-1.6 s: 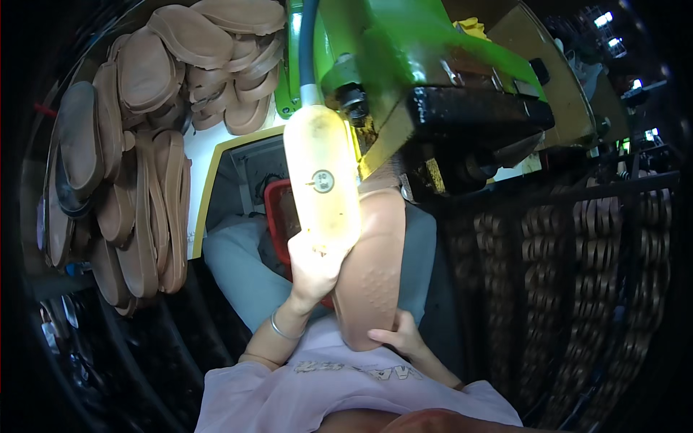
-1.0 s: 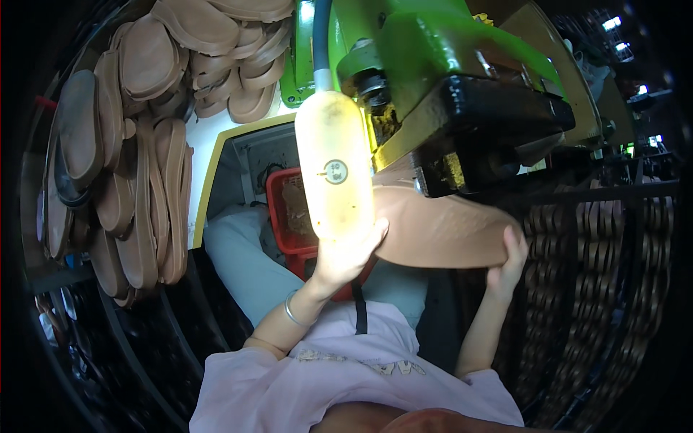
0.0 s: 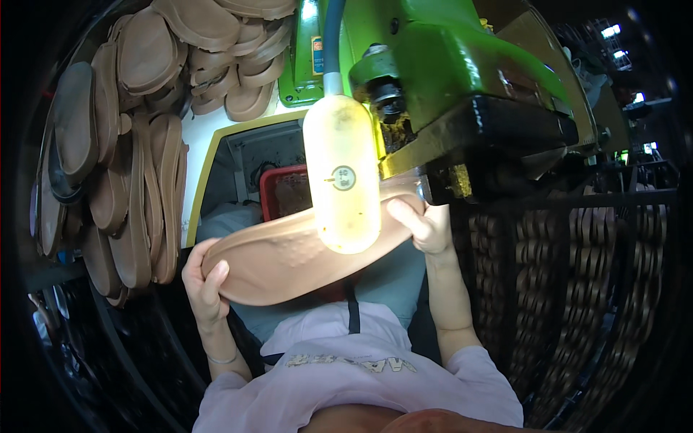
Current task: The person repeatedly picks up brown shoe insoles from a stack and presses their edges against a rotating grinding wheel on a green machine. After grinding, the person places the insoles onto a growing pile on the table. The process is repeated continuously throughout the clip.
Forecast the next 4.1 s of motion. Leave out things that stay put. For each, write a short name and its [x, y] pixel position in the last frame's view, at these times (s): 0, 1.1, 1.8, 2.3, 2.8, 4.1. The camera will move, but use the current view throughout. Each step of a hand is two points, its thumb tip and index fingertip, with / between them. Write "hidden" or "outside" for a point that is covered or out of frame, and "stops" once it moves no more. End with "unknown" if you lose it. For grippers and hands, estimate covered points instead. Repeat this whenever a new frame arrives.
brown shoe insole: [309, 251] [313, 236] [335, 261] [360, 258] [346, 262] [438, 43]
brown shoe insole: [197, 22] [197, 22] [197, 22] [197, 22] [197, 22] [182, 17]
left hand: [224, 264]/[222, 241] [229, 226]/[233, 211] [296, 310]/[287, 298] [365, 244]/[358, 205] [330, 250]/[303, 224] [208, 45]/[173, 48]
right hand: [390, 204]/[393, 180] [418, 200]/[420, 174] [365, 211]/[385, 187] [404, 208]/[426, 204] [349, 216]/[375, 209] [435, 86]/[444, 84]

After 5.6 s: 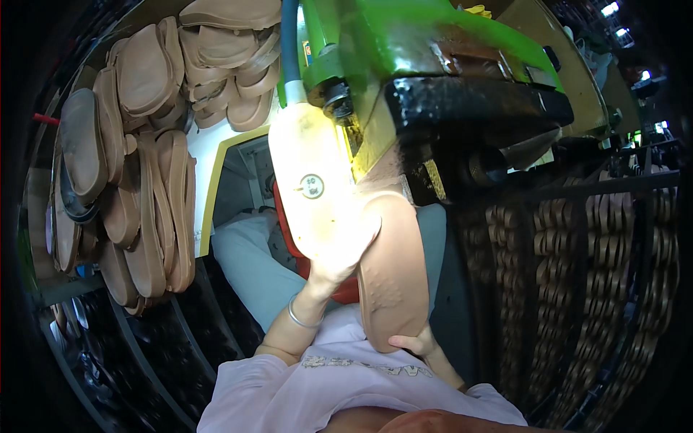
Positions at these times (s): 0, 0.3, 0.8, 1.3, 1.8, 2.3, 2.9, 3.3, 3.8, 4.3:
brown shoe insole: [391, 273] [399, 267] [431, 232] [392, 223] [332, 248] [345, 266] [394, 253] [432, 223] [357, 236] [317, 252]
left hand: [366, 223]/[366, 221] [355, 228]/[355, 234] [375, 231]/[371, 200] [335, 243]/[328, 215] [272, 279]/[271, 254] [338, 279]/[341, 244] [356, 235]/[348, 213] [378, 229]/[370, 197] [301, 244]/[296, 217] [239, 271]/[234, 245]
right hand: [391, 338]/[391, 310] [423, 331]/[420, 311] [502, 249]/[504, 224] [486, 191]/[487, 171] [443, 206]/[440, 181] [378, 201]/[385, 177] [429, 306]/[431, 290] [513, 196]/[511, 183] [466, 173]/[467, 147] [401, 202]/[402, 175]

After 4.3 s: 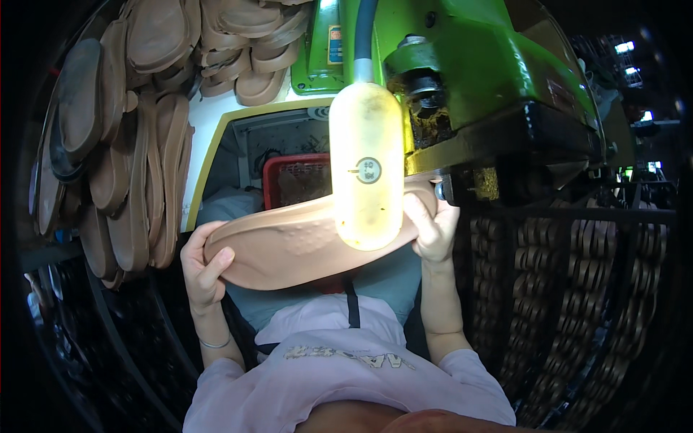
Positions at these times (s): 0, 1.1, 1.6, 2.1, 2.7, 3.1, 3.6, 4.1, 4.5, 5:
brown shoe insole: [319, 240] [510, 107] [492, 49] [440, 61] [465, 56] stops
brown shoe insole: outside outside outside outside [337, 250] [390, 272] [344, 265] stops
left hand: [230, 251]/[226, 223] [276, 146]/[271, 128] [251, 9]/[239, 2] [237, 136]/[208, 104] [333, 277]/[328, 245] [336, 234]/[327, 204] [287, 236]/[277, 219] [294, 232]/[284, 214] stops
right hand: [406, 200]/[410, 173] [532, 170]/[533, 155] [546, 99]/[542, 99] [476, 13]/[479, 23] [363, 294]/[360, 271] [414, 248]/[411, 234] [433, 80]/[419, 80] [438, 86]/[427, 85] stops

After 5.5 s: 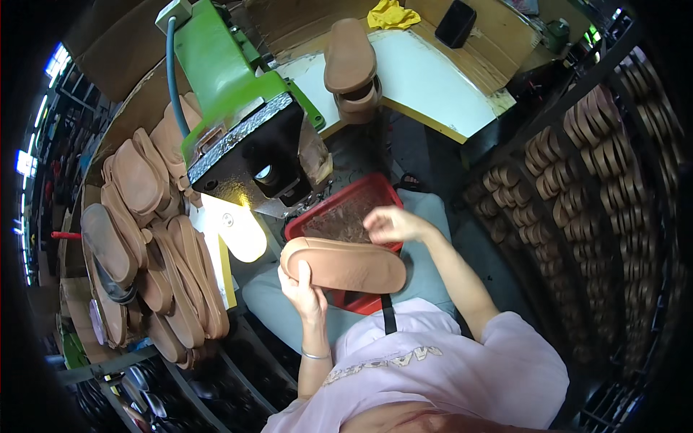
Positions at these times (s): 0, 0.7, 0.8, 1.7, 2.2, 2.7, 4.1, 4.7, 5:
brown shoe insole: [343, 266] [363, 261] [360, 260] [371, 239] [350, 221] [292, 259] [381, 221] [317, 245] [278, 262]
left hand: [304, 263]/[292, 253] [352, 228]/[344, 210] [350, 222]/[345, 206] [333, 238]/[331, 231] [319, 249]/[312, 232] [279, 298]/[277, 278] [345, 238]/[331, 215] [293, 266]/[286, 247] [255, 288]/[249, 269]
right hand: [373, 237]/[369, 229] [402, 307]/[396, 293] [399, 310]/[392, 297] [468, 253]/[467, 230] [443, 155]/[437, 140] [396, 190]/[392, 166] [479, 194]/[474, 180] [412, 149]/[405, 132] [376, 187]/[370, 174]

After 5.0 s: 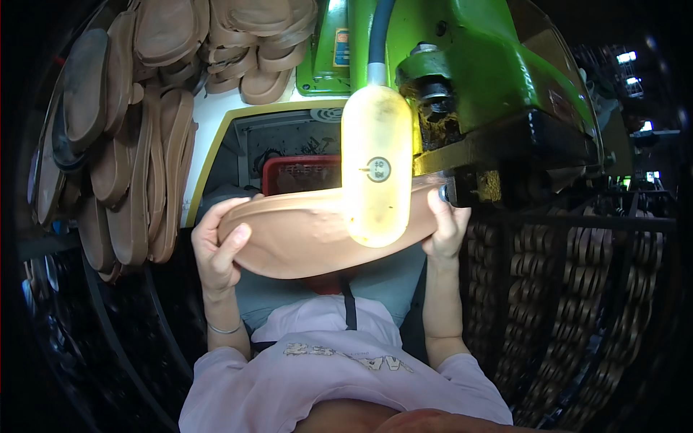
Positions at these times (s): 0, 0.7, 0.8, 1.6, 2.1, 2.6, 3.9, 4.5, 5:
brown shoe insole: [328, 231] [356, 260] [359, 259] [499, 58] [480, 48] [478, 31] hidden hidden hidden
brown shoe insole: [260, 13] [260, 13] [260, 13] [260, 13] outside [325, 199] [410, 253] [405, 220] [335, 229]
left hand: [245, 229]/[245, 201] [319, 303]/[314, 285] [342, 302]/[339, 281] [269, 106]/[268, 104] [265, 10]/[229, 14] [330, 255]/[324, 224] [360, 221]/[361, 207] [349, 225]/[345, 198] [252, 238]/[253, 211]
right hand: [433, 195]/[432, 179] [372, 201]/[382, 183] [365, 201]/[377, 182] [504, 97]/[500, 88] [439, 131]/[446, 119] [340, 245]/[338, 216] [451, 305]/[461, 281] [500, 188]/[501, 173] [444, 197]/[441, 179]

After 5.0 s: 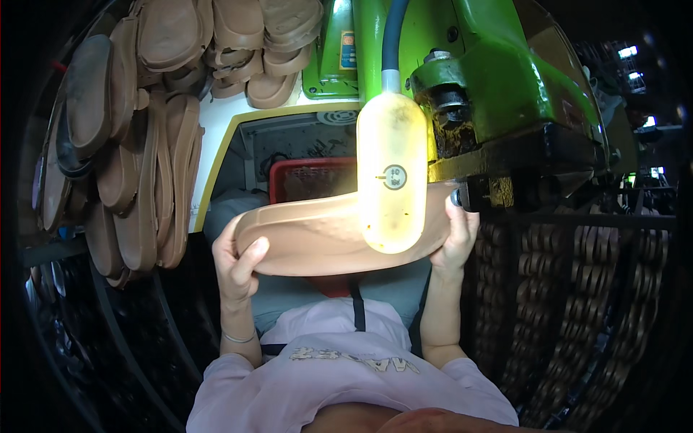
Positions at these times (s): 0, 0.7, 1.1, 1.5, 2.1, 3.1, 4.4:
brown shoe insole: [344, 233] [372, 260] [404, 254] [421, 233] [347, 232] [379, 230] [373, 256]
left hand: [262, 243]/[262, 216] [385, 222]/[384, 193] [376, 222]/[371, 199] [364, 230]/[357, 195] [267, 233]/[265, 206] [343, 210]/[336, 197] [359, 286]/[350, 276]
right hand: [453, 199]/[449, 181] [403, 206]/[422, 181] [411, 310]/[415, 290] [491, 240]/[490, 227] [442, 210]/[448, 182] [477, 195]/[477, 187] [381, 213]/[395, 199]

